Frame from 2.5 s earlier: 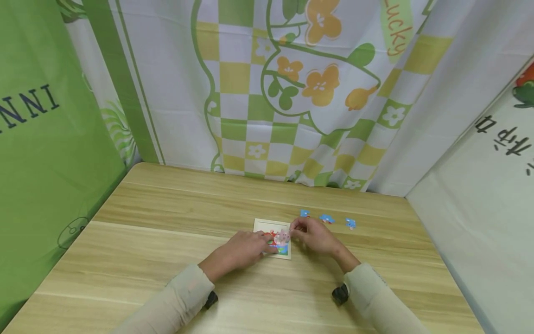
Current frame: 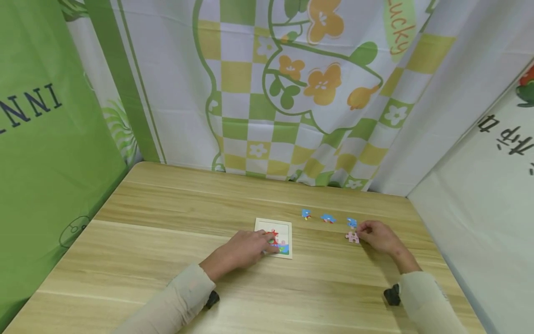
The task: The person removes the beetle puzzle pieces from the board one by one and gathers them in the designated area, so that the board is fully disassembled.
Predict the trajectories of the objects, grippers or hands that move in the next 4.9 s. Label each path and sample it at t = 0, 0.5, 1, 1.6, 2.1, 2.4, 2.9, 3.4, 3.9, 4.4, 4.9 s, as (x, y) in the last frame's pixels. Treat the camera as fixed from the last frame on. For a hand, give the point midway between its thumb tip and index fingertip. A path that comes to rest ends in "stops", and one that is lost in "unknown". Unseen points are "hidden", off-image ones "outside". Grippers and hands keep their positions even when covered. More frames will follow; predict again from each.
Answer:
right hand: (359, 233) (358, 232) (354, 231) (316, 232) (287, 237) (285, 238) (285, 239) (285, 238) (284, 233) (285, 232) (292, 230)

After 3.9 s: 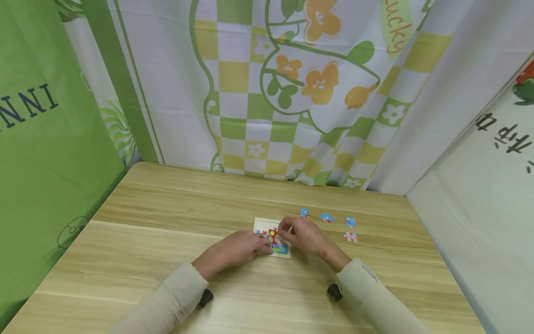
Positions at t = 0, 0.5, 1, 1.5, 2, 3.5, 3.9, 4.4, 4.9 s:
red and yellow puzzle piece: (273, 235) (274, 235) (280, 234) (297, 235) (313, 233) (328, 231) stops
right hand: (283, 233) (283, 232) (290, 229) (305, 230) (322, 228) (335, 227) (335, 227) (334, 226) (309, 230)

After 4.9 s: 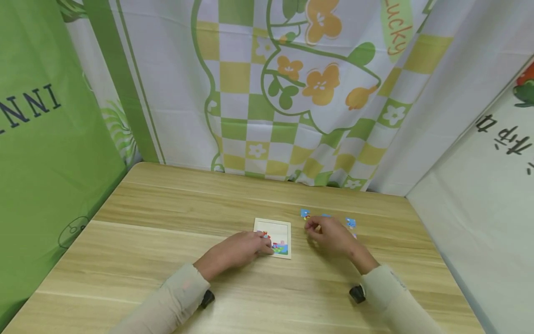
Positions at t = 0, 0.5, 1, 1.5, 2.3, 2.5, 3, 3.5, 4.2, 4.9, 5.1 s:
blue and red puzzle piece: (263, 234) (263, 234) (263, 234) (262, 236) (263, 236) (263, 235) (263, 235) (263, 235) (271, 232) (294, 233) (299, 232)
right hand: (309, 230) (282, 238) (277, 237) (277, 237) (276, 236) (273, 232) (272, 232) (272, 230) (280, 228) (303, 228) (307, 228)

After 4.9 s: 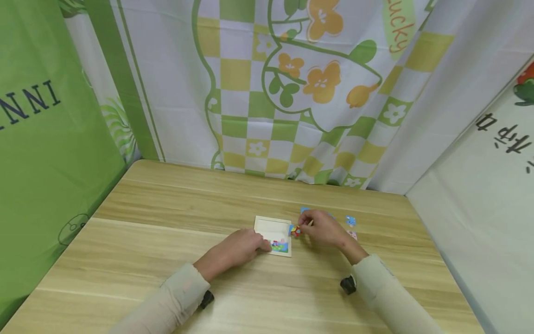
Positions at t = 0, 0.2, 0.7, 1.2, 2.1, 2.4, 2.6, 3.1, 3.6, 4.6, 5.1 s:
blue and red puzzle piece: (295, 231) (299, 230) (304, 231) (305, 229) (305, 228) hidden hidden hidden hidden hidden hidden
right hand: (303, 226) (307, 226) (313, 227) (313, 225) (314, 223) (306, 227) (301, 231) (290, 242) stops

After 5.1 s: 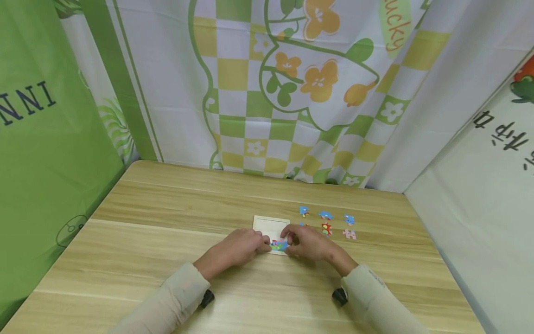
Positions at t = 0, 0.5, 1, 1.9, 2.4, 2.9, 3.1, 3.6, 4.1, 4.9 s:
blue, green and pink puzzle piece: (283, 245) (284, 245) (284, 246) (306, 244) (329, 247) (348, 251) (351, 251) stops
right hand: (287, 243) (287, 243) (289, 237) (312, 236) (334, 239) (351, 242) (354, 242) (355, 242) (354, 242) (341, 239)

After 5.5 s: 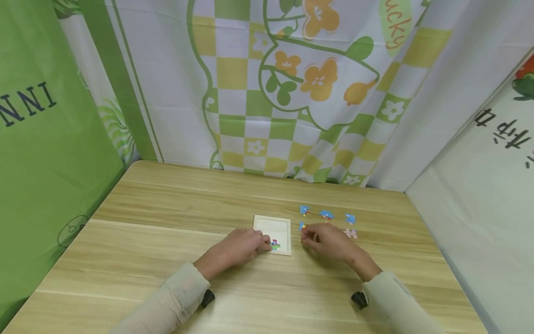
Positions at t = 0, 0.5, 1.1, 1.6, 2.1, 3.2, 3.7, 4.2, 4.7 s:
green and purple puzzle piece: (275, 245) (275, 245) (274, 246) (273, 246) (272, 246) (271, 246) (270, 245) (274, 245) (296, 244)
right hand: (307, 241) (285, 240) (278, 243) (279, 243) (279, 244) (280, 244) (279, 241) (283, 239) (303, 237)

